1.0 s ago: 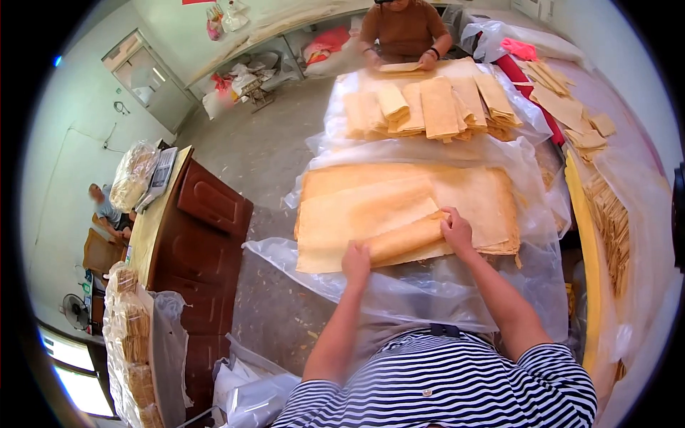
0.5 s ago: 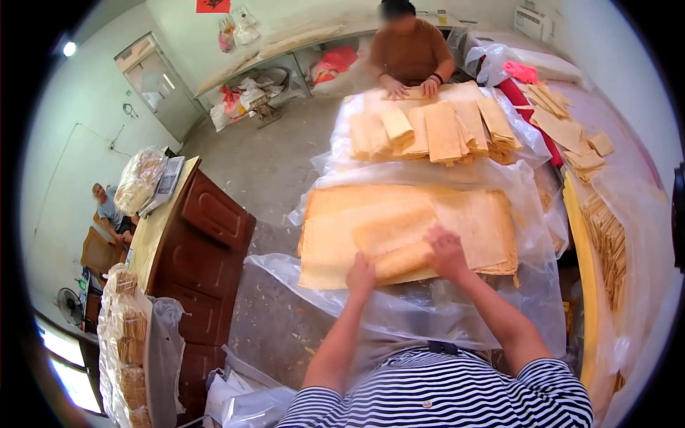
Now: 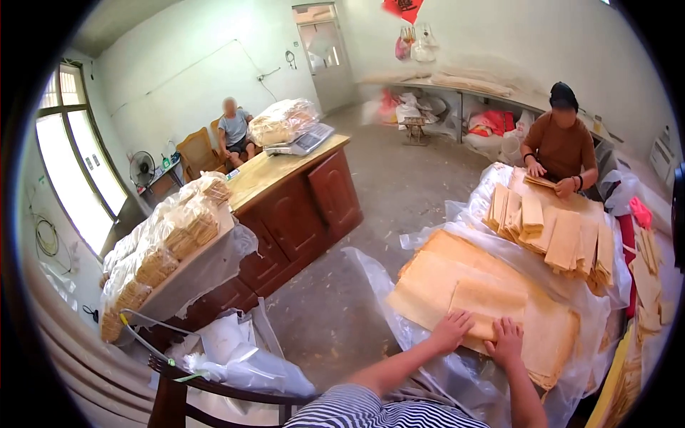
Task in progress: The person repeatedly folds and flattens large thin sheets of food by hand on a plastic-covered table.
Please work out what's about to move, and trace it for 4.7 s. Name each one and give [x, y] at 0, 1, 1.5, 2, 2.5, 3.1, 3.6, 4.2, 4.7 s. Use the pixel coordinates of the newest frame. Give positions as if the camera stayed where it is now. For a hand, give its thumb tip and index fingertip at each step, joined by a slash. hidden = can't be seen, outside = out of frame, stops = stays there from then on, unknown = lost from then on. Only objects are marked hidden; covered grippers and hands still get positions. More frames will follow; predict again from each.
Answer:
left hand: [462, 340]/[473, 321] [459, 332]/[470, 319] [459, 332]/[470, 320] [462, 332]/[470, 320] [475, 332]/[482, 320] [474, 331]/[482, 319] [476, 330]/[482, 319] [460, 323]/[461, 320] [471, 298]/[468, 293]

